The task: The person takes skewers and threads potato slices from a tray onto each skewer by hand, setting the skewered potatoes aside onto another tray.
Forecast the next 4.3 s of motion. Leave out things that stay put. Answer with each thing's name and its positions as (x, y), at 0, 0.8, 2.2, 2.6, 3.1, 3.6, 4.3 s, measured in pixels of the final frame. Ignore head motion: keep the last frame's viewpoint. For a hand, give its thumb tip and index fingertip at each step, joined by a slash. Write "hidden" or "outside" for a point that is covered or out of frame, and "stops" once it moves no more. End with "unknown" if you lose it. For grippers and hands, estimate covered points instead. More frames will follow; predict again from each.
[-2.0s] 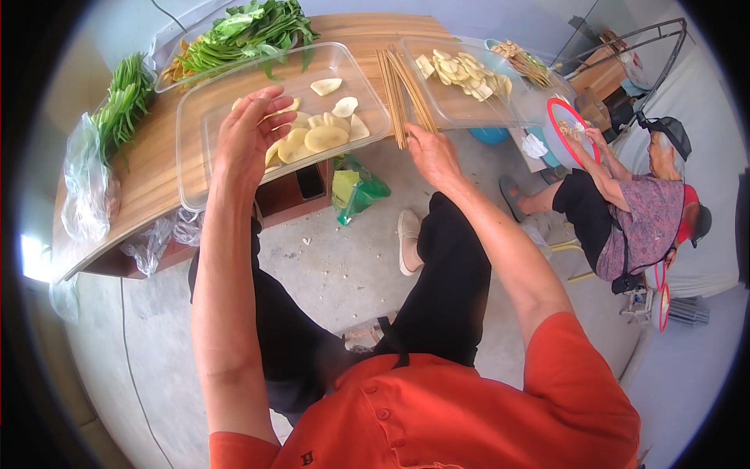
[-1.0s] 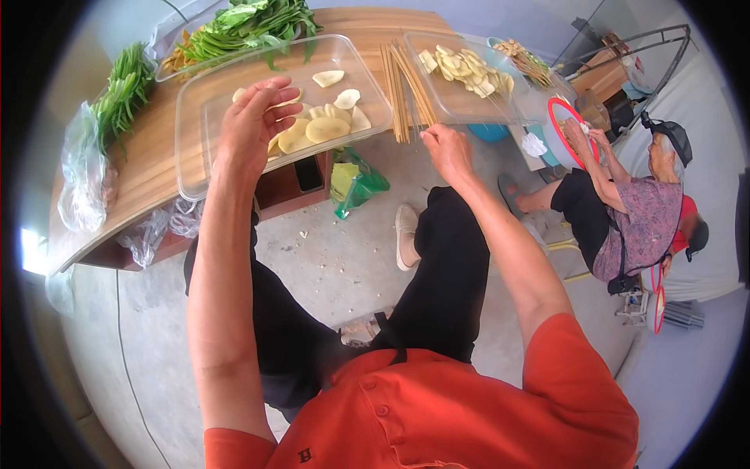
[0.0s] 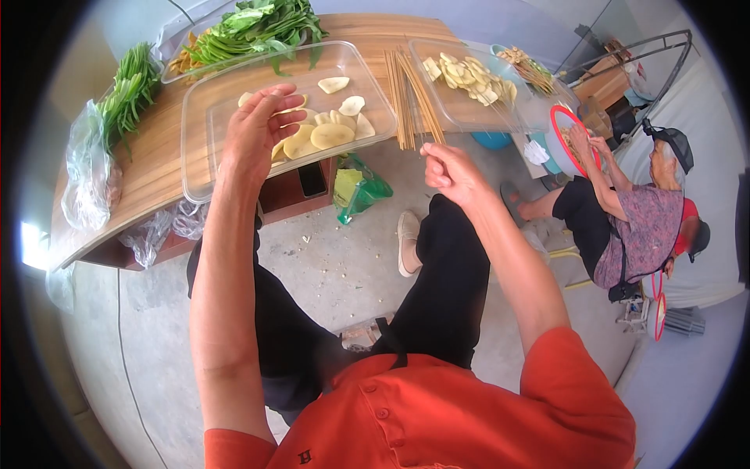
thin bamboo skewer: (418, 120) (307, 150) (375, 136) (350, 140) (361, 147) (354, 155) (344, 156)
large round potato slice: hidden hidden (302, 140) (302, 140) (305, 134) (289, 85) (282, 81)
left hand: (278, 90)/(292, 89) (274, 84)/(284, 78) (272, 142)/(267, 131) (273, 96)/(279, 98) (302, 142)/(300, 122) (274, 90)/(272, 94) (268, 88)/(267, 90)
right hand: (428, 146)/(425, 154) (347, 255)/(352, 252) (371, 112)/(356, 115) (349, 134)/(332, 139) (354, 130)/(340, 136) (348, 142)/(331, 148) (340, 150)/(324, 155)

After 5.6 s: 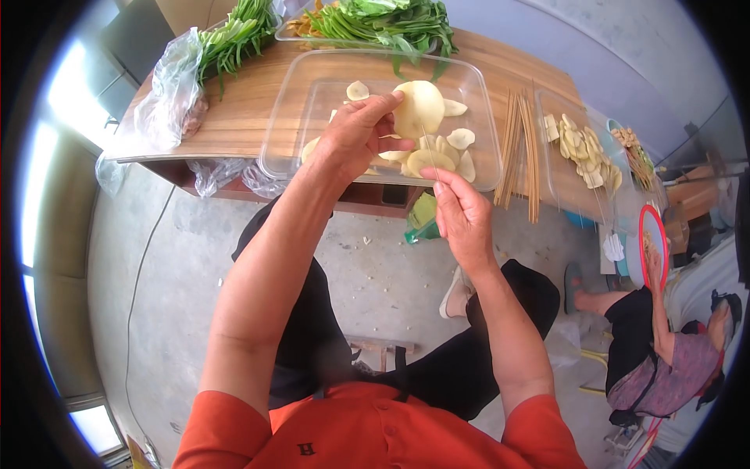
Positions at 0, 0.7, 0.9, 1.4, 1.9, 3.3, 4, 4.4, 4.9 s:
thin bamboo skewer: (442, 190) (441, 188) (440, 188) (443, 187) (447, 181) (505, 188) (447, 198) stops
large round potato slice: (417, 109) (413, 114) (413, 113) (416, 116) (428, 122) (510, 113) (424, 132) stops
oblong notched potato slice: hidden hidden hidden hidden hidden (442, 158) (396, 83) (399, 82) (402, 82)
left hand: (397, 93)/(408, 105) (394, 95)/(407, 102) (396, 95)/(408, 101) (398, 98)/(414, 103) (409, 110)/(421, 117) (434, 163)/(436, 142) (385, 90)/(385, 82) (388, 94)/(385, 86) (393, 96)/(385, 89)
right hand: (438, 186)/(422, 177) (437, 186)/(425, 175) (439, 186)/(425, 177) (439, 187)/(423, 180) (444, 177)/(427, 174) (505, 171)/(490, 164) (448, 196)/(432, 192) (445, 196)/(425, 196) (446, 197)/(427, 196)

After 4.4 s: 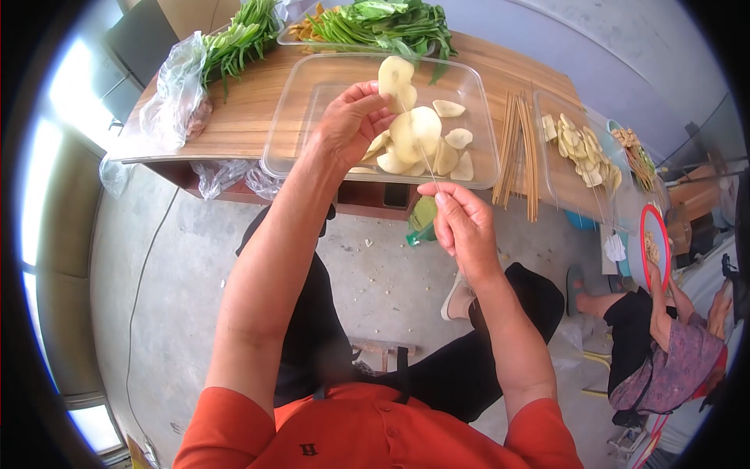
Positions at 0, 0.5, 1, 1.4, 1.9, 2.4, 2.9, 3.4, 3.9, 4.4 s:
thin bamboo skewer: (437, 192) (439, 191) (439, 190) (440, 190) (441, 197) (507, 197) (503, 200) (468, 196) (448, 192) (449, 192)
large round potato slice: (416, 134) (418, 134) (420, 135) (421, 136) (417, 136) (505, 124) (500, 126) (449, 133) (423, 135) (425, 134)
small cut potato slice: hidden hidden hidden hidden hidden hidden (447, 147) (410, 90) stops
left hand: (386, 95)/(383, 88) (390, 97)/(383, 90) (392, 98)/(385, 92) (397, 103)/(391, 96) (391, 97)/(387, 92) (433, 145)/(434, 124) (442, 154)/(447, 133) (401, 98)/(401, 96) (394, 100)/(394, 98) (396, 99)/(395, 100)

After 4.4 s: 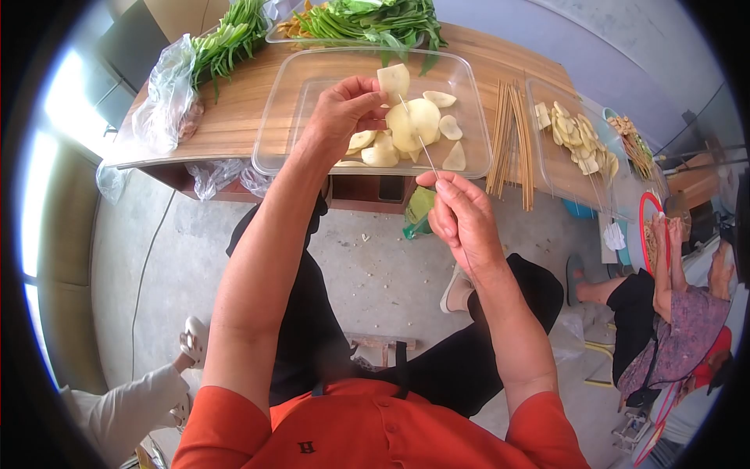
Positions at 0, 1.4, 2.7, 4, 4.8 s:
small cut potato slice: (394, 83) (391, 88) (395, 98) stops

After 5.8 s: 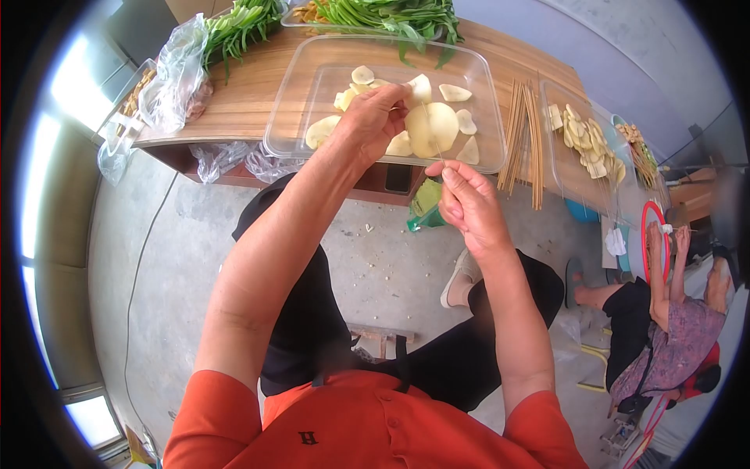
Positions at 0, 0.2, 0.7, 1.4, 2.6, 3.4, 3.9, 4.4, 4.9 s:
thin bamboo skewer: (448, 172) (448, 173) (449, 172) (448, 169) (586, 159) (605, 180) (606, 182) hidden hidden
large round potato slice: (431, 129) (433, 129) (434, 130) (435, 130) (578, 99) (592, 146) (594, 147) hidden hidden
small cut potato slice: (418, 90) (420, 91) (421, 92) (423, 92) (570, 68) hidden hidden hidden hidden
left hand: (406, 87)/(410, 88) (407, 88)/(412, 89) (407, 89)/(414, 91) (409, 88)/(419, 94) (373, 68)/(391, 71) (360, 64)/(379, 65) (363, 57)/(384, 61) (382, 63)/(401, 67) (384, 66)/(402, 71)
right hand: (447, 171)/(429, 175) (450, 168)/(433, 172) (448, 168)/(431, 171) (448, 164)/(432, 171) (585, 163)/(574, 160) (605, 164)/(607, 157) (533, 193)/(532, 196) (526, 184)/(531, 187) (521, 184)/(517, 192)

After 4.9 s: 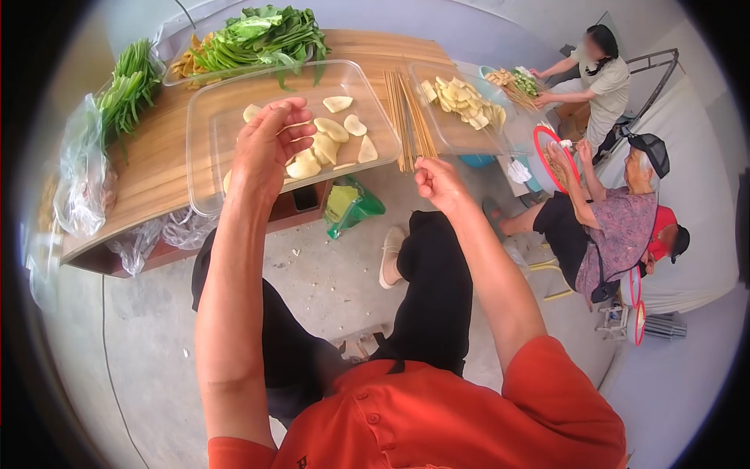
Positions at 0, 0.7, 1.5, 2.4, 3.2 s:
thin bamboo skewer: (414, 131) (309, 185) (337, 138) (381, 152) (356, 167)
broad oval potato slice: hidden hidden hidden (268, 136) (288, 110)
left hand: (286, 104)/(301, 103) (302, 109)/(311, 108) (263, 96)/(270, 98) (282, 152)/(274, 120) (274, 105)/(274, 100)
right hand: (419, 160)/(419, 167) (349, 285)/(350, 292) (339, 140)/(324, 141) (381, 150)/(366, 150) (358, 168)/(342, 171)

